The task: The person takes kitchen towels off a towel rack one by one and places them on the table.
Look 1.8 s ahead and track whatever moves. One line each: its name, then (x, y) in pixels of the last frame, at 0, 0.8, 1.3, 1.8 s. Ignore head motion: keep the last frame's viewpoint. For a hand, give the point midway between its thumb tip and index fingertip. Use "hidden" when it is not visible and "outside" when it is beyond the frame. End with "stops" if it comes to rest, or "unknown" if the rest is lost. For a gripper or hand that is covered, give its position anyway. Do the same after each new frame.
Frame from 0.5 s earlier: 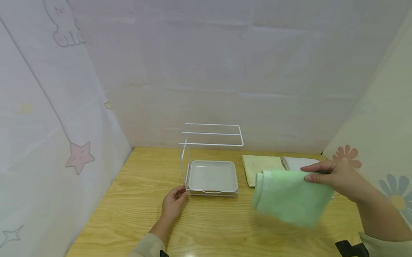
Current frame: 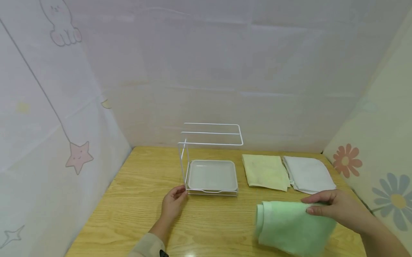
light green folded towel: (295, 226) (283, 226) (279, 218) (276, 217)
right hand: (299, 206) (279, 199) (273, 193) (270, 191)

